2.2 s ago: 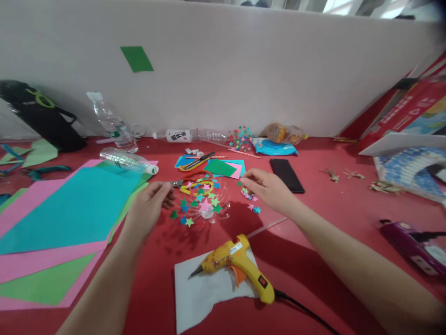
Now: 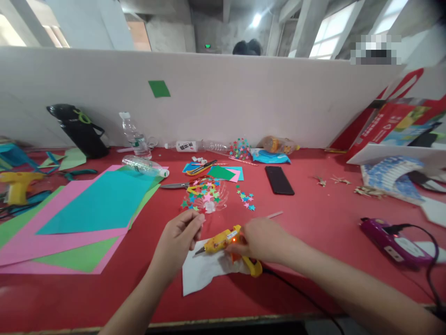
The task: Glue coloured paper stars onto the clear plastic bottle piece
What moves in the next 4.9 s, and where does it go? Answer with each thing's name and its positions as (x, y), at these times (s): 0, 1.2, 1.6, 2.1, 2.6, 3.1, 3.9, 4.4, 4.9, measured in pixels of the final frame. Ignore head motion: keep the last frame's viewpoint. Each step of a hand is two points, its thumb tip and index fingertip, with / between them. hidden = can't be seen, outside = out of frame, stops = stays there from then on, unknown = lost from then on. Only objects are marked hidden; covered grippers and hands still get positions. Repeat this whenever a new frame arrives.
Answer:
yellow hot glue gun: (231, 243) (254, 204) (254, 212) (254, 212) (254, 211) (254, 211) (250, 211) (230, 238) (236, 243)
pink paper star: (203, 217) (203, 205) (205, 207) (206, 205) (206, 205) (206, 205) (205, 206) (204, 214) (215, 223)
left hand: (207, 215)/(199, 233) (205, 207)/(201, 220) (207, 208)/(204, 221) (208, 208)/(206, 220) (208, 208)/(207, 219) (208, 208)/(207, 220) (200, 208)/(202, 216) (205, 218)/(201, 232) (213, 227)/(210, 238)
right hand: (231, 243)/(250, 247) (243, 215)/(242, 222) (242, 220)/(247, 230) (242, 219)/(253, 229) (240, 219)/(241, 225) (239, 219)/(236, 222) (238, 226)/(232, 226) (229, 246)/(246, 257) (223, 225)/(226, 230)

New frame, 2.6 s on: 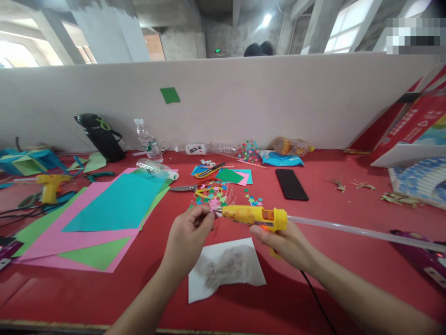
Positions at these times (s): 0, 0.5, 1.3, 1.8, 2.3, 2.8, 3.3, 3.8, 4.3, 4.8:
yellow hot glue gun: (263, 219) (263, 219) (258, 218) (237, 245) (243, 250) stops
pink paper star: (213, 210) (212, 210) (211, 212) (210, 220) (221, 230) (223, 225) (224, 221) (224, 219) stops
left hand: (214, 213)/(213, 225) (214, 213)/(213, 225) (206, 214)/(208, 222) (211, 224)/(207, 238) (219, 233)/(216, 245) (220, 226)/(222, 233) (215, 219)/(220, 213) stops
right hand: (247, 227)/(248, 233) (246, 227)/(243, 229) (245, 234)/(239, 233) (236, 253)/(254, 266) (230, 233)/(232, 237) (233, 215)/(232, 220) (232, 220)/(233, 225) (230, 216)/(233, 226) (228, 214)/(229, 222) (229, 213)/(228, 218)

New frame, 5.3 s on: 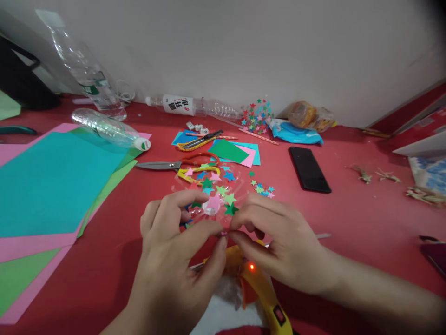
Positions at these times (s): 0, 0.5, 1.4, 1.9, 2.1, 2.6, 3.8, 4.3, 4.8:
pink paper star: (224, 234) (225, 233) hidden hidden hidden hidden (232, 228) (200, 231) (200, 230)
left hand: (215, 234)/(225, 230) (214, 232)/(224, 229) (198, 230)/(208, 217) (196, 221)/(200, 211) (194, 219)/(198, 209) (192, 217)/(198, 207) (178, 194)/(176, 173) (183, 183)/(181, 171) (157, 186)/(151, 192)
right hand: (235, 230)/(235, 237) (234, 232)/(230, 236) (232, 229)/(232, 238) (230, 231)/(231, 235) (230, 231)/(231, 236) (230, 235)/(229, 233) (250, 196)/(236, 184) (246, 204)/(233, 186) (274, 203)/(273, 204)

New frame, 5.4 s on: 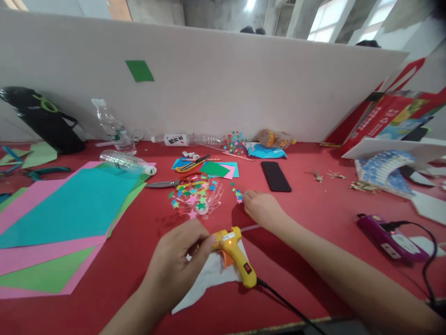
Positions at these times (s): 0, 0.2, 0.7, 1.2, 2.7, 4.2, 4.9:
yellow hot glue gun: (230, 246) (230, 246) (230, 246) (226, 245) (256, 206) (252, 212) (230, 243)
blue paper star: hidden hidden (232, 220) (202, 206) (200, 209) (203, 208) (199, 210)
left hand: (211, 236)/(205, 251) (222, 237)/(216, 254) (237, 223)/(236, 231) (204, 210)/(200, 220) (200, 212)/(200, 222) (197, 213)/(198, 224) (199, 214)/(196, 224)
right hand: (241, 211)/(242, 201) (244, 200)/(244, 201) (235, 216)/(233, 223) (231, 257)/(244, 259) (242, 217)/(249, 229) (239, 224)/(235, 220) (231, 249)/(253, 255)

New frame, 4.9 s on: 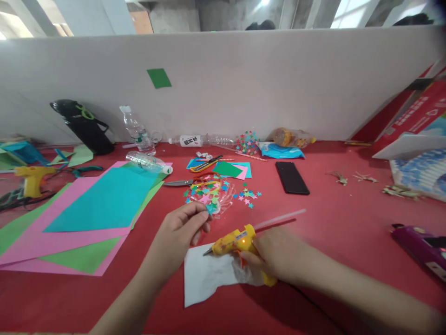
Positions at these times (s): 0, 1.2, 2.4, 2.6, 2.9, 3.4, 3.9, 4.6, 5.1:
blue paper star: (211, 209) hidden (228, 212) (226, 212) (225, 213) (223, 212) stops
left hand: (211, 212)/(208, 222) (222, 216)/(224, 209) (219, 220)/(225, 209) (219, 218)/(226, 209) (217, 217)/(225, 209) (215, 215)/(224, 212) (216, 213)/(222, 210) stops
right hand: (243, 249)/(265, 258) (233, 208)/(235, 214) (230, 208)/(229, 212) stops

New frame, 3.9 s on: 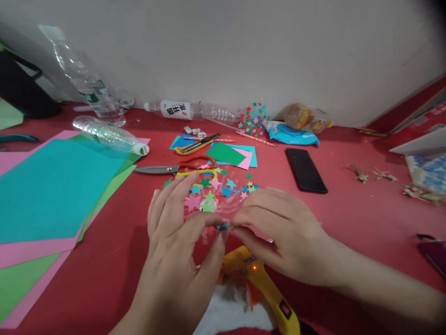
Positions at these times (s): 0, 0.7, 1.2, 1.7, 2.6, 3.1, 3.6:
clear plastic bottle piece with stars: (210, 199) (210, 199) (209, 198) (208, 198) (204, 197) (202, 198) (200, 200)
pink paper star: (193, 202) (194, 201) (193, 200) (190, 198) (192, 199) (189, 199) (185, 224)
blue paper star: (223, 227) (221, 226) (220, 225) (218, 223) (218, 226) (216, 219) (218, 223)
left hand: (213, 229)/(223, 225) (209, 229)/(218, 226) (210, 229)/(219, 226) (211, 228)/(217, 224) (212, 229)/(221, 221) (202, 223)/(209, 207) unknown
right hand: (238, 227)/(235, 230) (237, 228)/(235, 232) (237, 229)/(236, 232) (238, 226)/(235, 229) (229, 225)/(222, 224) (235, 221)/(227, 218) (229, 224)/(220, 225)

